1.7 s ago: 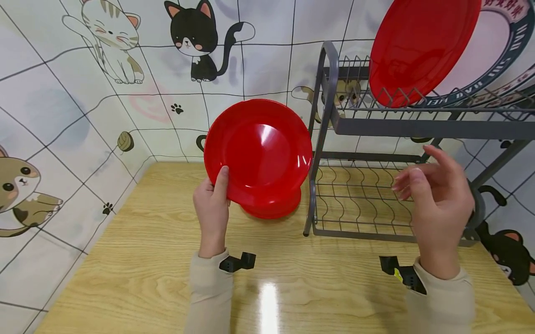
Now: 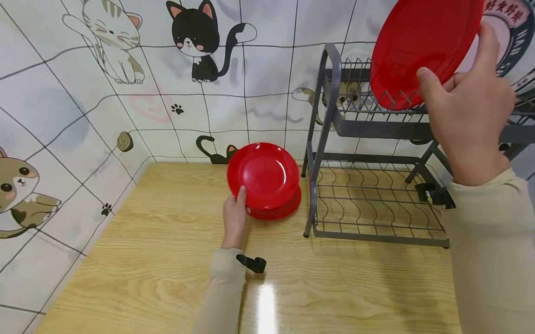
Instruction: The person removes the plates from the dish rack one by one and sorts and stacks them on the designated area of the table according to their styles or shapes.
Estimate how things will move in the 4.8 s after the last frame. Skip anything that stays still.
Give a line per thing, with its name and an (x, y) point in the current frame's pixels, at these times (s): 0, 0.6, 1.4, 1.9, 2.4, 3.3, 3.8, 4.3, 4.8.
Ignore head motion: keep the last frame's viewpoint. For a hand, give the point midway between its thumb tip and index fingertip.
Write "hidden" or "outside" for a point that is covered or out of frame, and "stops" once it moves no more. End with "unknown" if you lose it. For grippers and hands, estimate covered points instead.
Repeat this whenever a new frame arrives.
red plate: (263, 175) (261, 184) (266, 189) (266, 191) (267, 192) stops
red plate: (426, 42) (424, 42) (427, 43) (434, 44) (435, 46) (448, 40) (468, 37) (474, 36) (480, 41)
left hand: (249, 190) (253, 200) (256, 202) (257, 206) (256, 210) (255, 212) stops
right hand: (458, 44) (461, 48) (458, 62) (462, 53) (457, 59) (461, 63) (465, 63) (463, 69) (467, 73)

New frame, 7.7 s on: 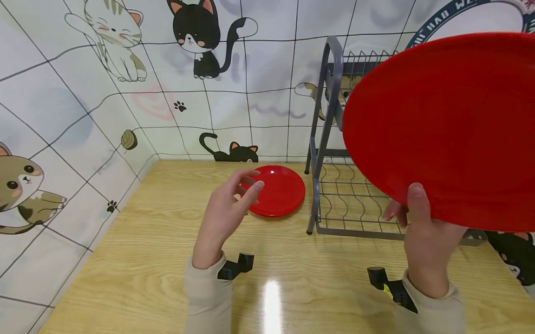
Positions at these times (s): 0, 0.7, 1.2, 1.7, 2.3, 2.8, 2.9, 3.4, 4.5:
red plate: (464, 132) (375, 159) (330, 183) (321, 193) (319, 199) (320, 196) (319, 196) (316, 196) (298, 180)
left hand: (265, 180) (268, 178) (271, 190) (271, 203) (273, 214) (272, 214) (272, 213) (269, 212) (259, 196)
right hand: (426, 178) (380, 192) (369, 202) (360, 202) (358, 202) (360, 198) (360, 198) (357, 200) (364, 193)

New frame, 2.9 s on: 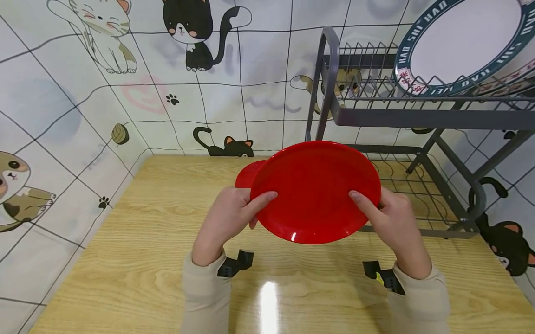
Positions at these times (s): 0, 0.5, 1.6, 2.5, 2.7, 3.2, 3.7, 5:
red plate: (315, 192) (312, 192) (294, 175) (273, 160) (270, 157) (261, 155) (260, 159) (260, 175)
left hand: (267, 210) (264, 208) (254, 192) (239, 183) (236, 181) (234, 178) (238, 180) (249, 193)
right hand: (356, 193) (353, 195) (360, 188) (411, 169) (427, 159) (488, 105) unknown

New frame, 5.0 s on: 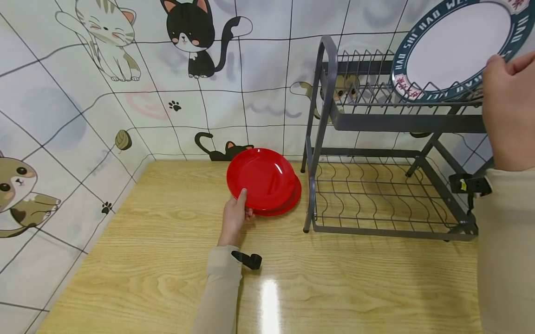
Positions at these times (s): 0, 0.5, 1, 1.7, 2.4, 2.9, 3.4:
left hand: (251, 196) (255, 199) (254, 201) (255, 203) (258, 207) (258, 209) (258, 211)

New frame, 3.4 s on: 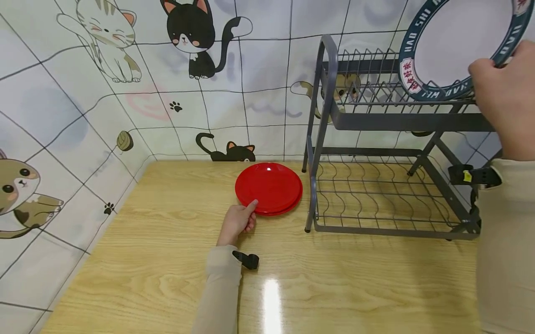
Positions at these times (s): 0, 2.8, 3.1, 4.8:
white plate with teal lettered rim: (464, 36) (520, 10) (506, 23) hidden
left hand: (259, 211) (272, 187) (272, 185) (271, 192)
right hand: (498, 60) outside (517, 81) unknown

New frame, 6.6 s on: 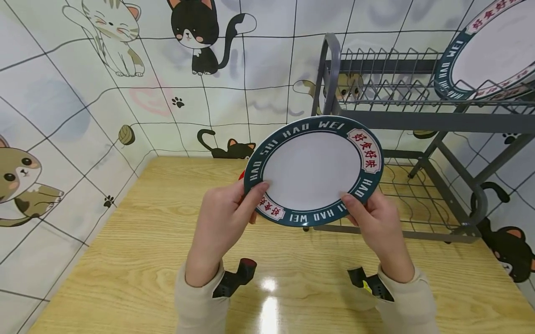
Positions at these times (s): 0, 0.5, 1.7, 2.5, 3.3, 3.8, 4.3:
white plate with teal lettered rim: (313, 171) (309, 169) (306, 168) (305, 163) (281, 153) (235, 143) (211, 156)
left hand: (270, 195) (273, 195) (271, 193) (268, 187) (248, 178) (216, 165) (198, 174)
right hand: (348, 190) (352, 187) (350, 186) (353, 185) (367, 183) (397, 175) (421, 150)

